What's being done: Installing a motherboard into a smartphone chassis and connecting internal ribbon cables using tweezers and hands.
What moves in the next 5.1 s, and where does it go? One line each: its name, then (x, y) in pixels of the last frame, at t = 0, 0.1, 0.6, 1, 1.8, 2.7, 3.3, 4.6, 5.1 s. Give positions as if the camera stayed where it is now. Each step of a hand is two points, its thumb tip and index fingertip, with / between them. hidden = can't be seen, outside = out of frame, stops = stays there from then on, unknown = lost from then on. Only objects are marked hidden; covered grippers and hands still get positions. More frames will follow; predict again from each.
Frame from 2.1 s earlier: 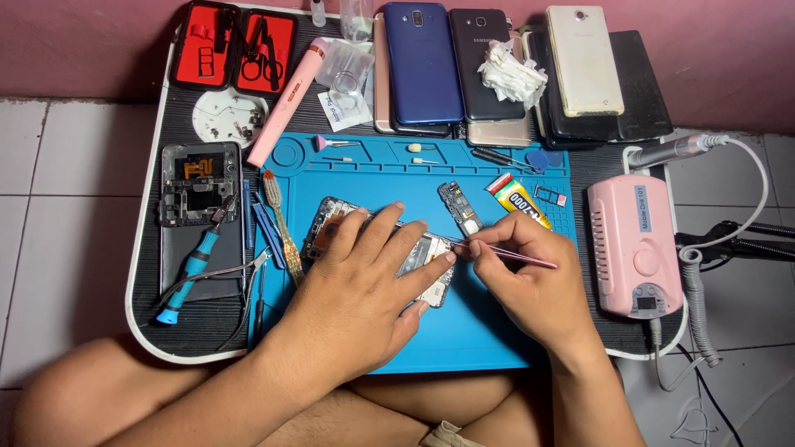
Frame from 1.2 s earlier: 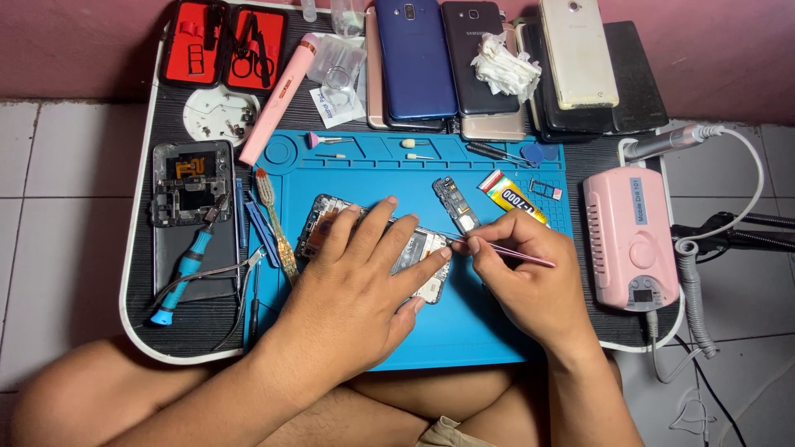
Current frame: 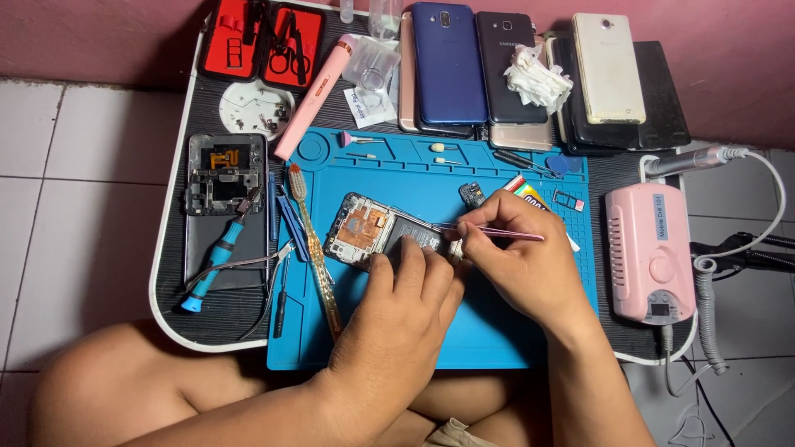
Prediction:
open smartphone chassis with battery: (395, 241) (396, 241) (402, 249) (408, 257) (447, 298) (450, 298) (449, 293) (444, 293) (442, 290)
pink tweezers: (494, 232) (490, 231) (611, 302) (576, 295) (592, 356) (564, 324) (552, 310) stops
smartphone motherboard: hidden hidden (532, 290) (537, 291) (518, 323) (426, 252) (456, 183) (432, 219) (433, 225)
left hand: (442, 315)/(446, 269) (443, 315)/(443, 270) (437, 313)/(468, 258) (403, 300)/(464, 220) (468, 342)/(473, 292) (404, 283)/(372, 193) (534, 379)/(489, 300) (433, 339)/(430, 291) (418, 299)/(390, 243)
right hand: (468, 229)/(464, 235) (464, 226)/(460, 233) (580, 275)/(576, 275) (516, 317)/(570, 277) (489, 350)/(589, 317) (525, 281)/(513, 256) (492, 181)/(483, 158) (468, 206)/(451, 195) (466, 205)/(448, 201)

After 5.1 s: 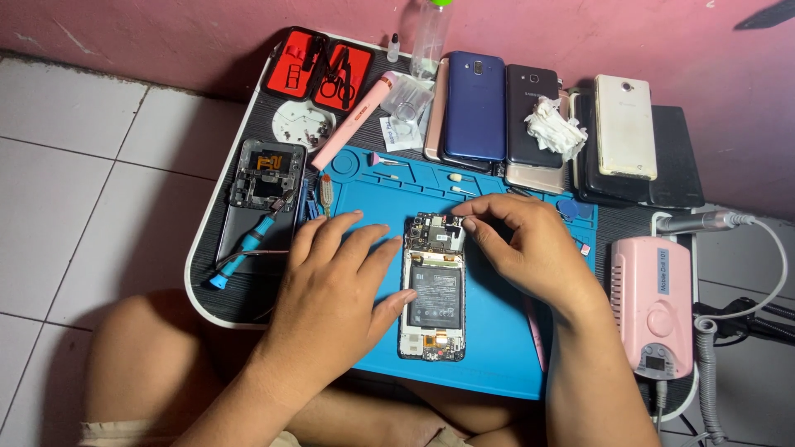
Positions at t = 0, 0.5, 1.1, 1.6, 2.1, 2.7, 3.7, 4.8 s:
left hand: (412, 296)/(395, 242) (421, 313)/(405, 253) (421, 306)/(407, 239) (421, 307)/(407, 240) (422, 309)/(404, 243) (422, 309)/(405, 242) (428, 315)/(423, 221) (444, 320)/(444, 251)
right hand: (468, 220)/(454, 216) (467, 220)/(453, 215) (468, 219)/(459, 212) (468, 219)/(459, 212) (462, 231)/(458, 213) (462, 231)/(460, 212) (458, 236)/(453, 219) (468, 294)/(472, 275)

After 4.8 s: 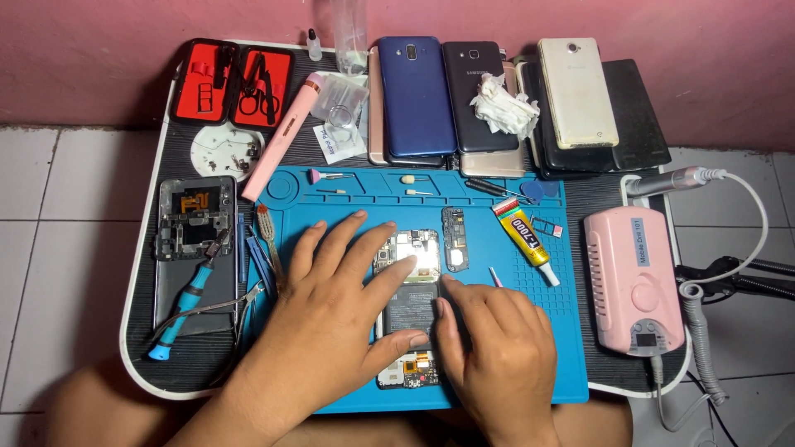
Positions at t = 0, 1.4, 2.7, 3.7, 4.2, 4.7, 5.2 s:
open smartphone chassis with battery: (407, 309) (410, 307) (409, 307) (409, 307) (409, 308) (409, 312) (413, 328)
left hand: (423, 337)/(411, 262) (423, 342)/(411, 262) (421, 343)/(408, 262) (423, 343)/(411, 262) (423, 344)/(411, 263) (375, 278)/(391, 198) (406, 237)/(393, 202)
right hand: (444, 304)/(445, 282) (456, 295)/(447, 271) (444, 289)/(441, 271) (449, 295)/(442, 273) (447, 291)/(440, 275) (362, 408)/(408, 338) (391, 411)/(423, 358)

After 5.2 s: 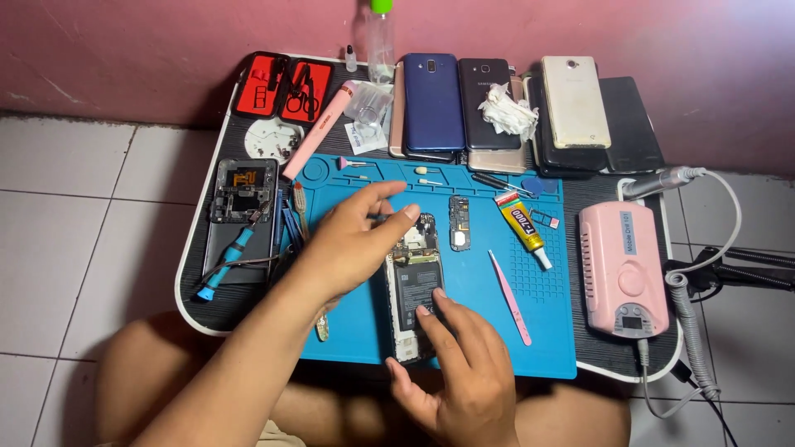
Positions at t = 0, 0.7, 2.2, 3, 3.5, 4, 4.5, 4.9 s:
open smartphone chassis with battery: (415, 288) (431, 273) (423, 284) (437, 287) (437, 292) (449, 298) (464, 292) (463, 283)
smartphone motherboard: (412, 236) (421, 233) (419, 236) (449, 252) (450, 254) (461, 276) (466, 288) (465, 281)
left hand: (413, 208)/(407, 185) (429, 252)/(428, 196) (418, 251)/(407, 187) (430, 262)/(429, 225) (442, 261)/(436, 230) (450, 281)/(443, 255) (446, 285)/(443, 267) (451, 281)/(452, 265)
right hand: (391, 356)/(421, 312) (466, 254)/(447, 243) (453, 265)/(437, 253) (466, 269)/(445, 253) (467, 273)/(453, 257) (470, 292)/(476, 292) (469, 300)/(470, 285) (492, 292)/(472, 274)

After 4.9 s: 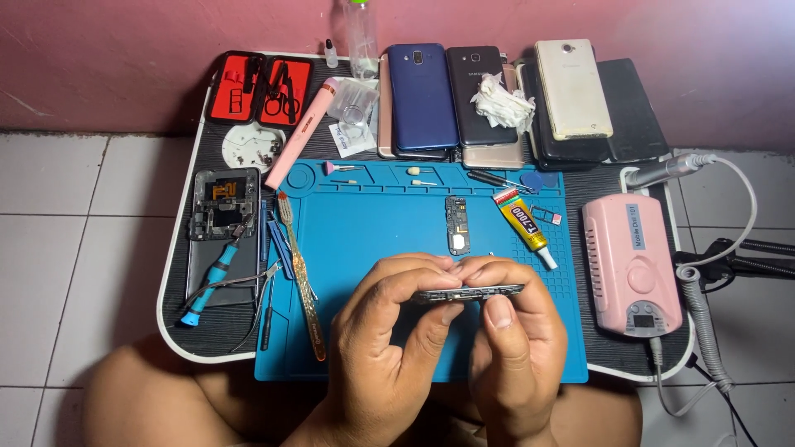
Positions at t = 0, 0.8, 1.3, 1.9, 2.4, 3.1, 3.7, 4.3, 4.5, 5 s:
open smartphone chassis with battery: (465, 299) (455, 284) (455, 335) (455, 334) (457, 320) (457, 325) (455, 327) (458, 323) (445, 325) (437, 322)
smartphone motherboard: (466, 297) (456, 280) (468, 283) (462, 277) (468, 268) (467, 270) (469, 271) (472, 269) (456, 273) (442, 283)
left hand: (451, 301)/(451, 283) (433, 285)/(434, 268) (421, 302)/(457, 252) (418, 283)/(451, 257) (421, 292)/(437, 253) (425, 296)/(445, 284) (418, 307)/(430, 265) (430, 292)/(441, 269) (425, 294)/(445, 259) (441, 266)/(461, 254)
right hand: (496, 307)/(473, 286) (464, 290)/(461, 269) (483, 281)/(470, 262) (471, 278)/(465, 263) (477, 270)/(474, 257) (460, 281)/(461, 257) (465, 282)/(461, 258) (471, 278)/(468, 257) (475, 280)/(452, 258) (485, 275)/(447, 259)

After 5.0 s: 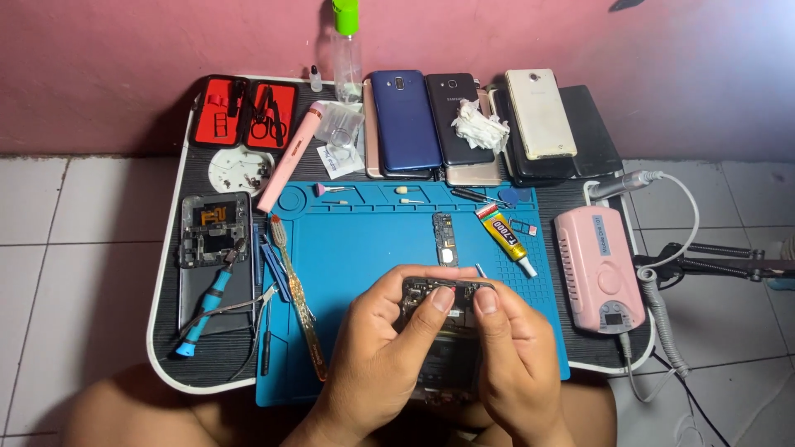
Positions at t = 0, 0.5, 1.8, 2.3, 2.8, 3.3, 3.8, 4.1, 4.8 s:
open smartphone chassis with battery: (445, 341) (440, 350) (461, 337) (463, 340) (464, 343) (440, 335) (447, 342) (460, 349) (460, 277)
smartphone motherboard: (446, 304) (443, 299) (460, 312) (461, 307) (455, 305) (435, 306) (439, 304) (427, 310) (403, 289)
left hand: (448, 290)/(464, 277) (444, 287)/(453, 260) (425, 325)/(430, 279) (422, 329)/(432, 273) (423, 322)/(425, 280) (402, 324)/(409, 286) (395, 328)/(414, 286) (420, 303)/(437, 305) (422, 292)/(401, 249)
right hand: (484, 294)/(445, 279) (454, 307)/(435, 291) (462, 331)/(481, 278) (465, 318)/(477, 261) (462, 317)/(466, 254) (440, 326)/(453, 267) (447, 317)/(456, 252) (439, 316)/(427, 240) (463, 358)/(468, 347)

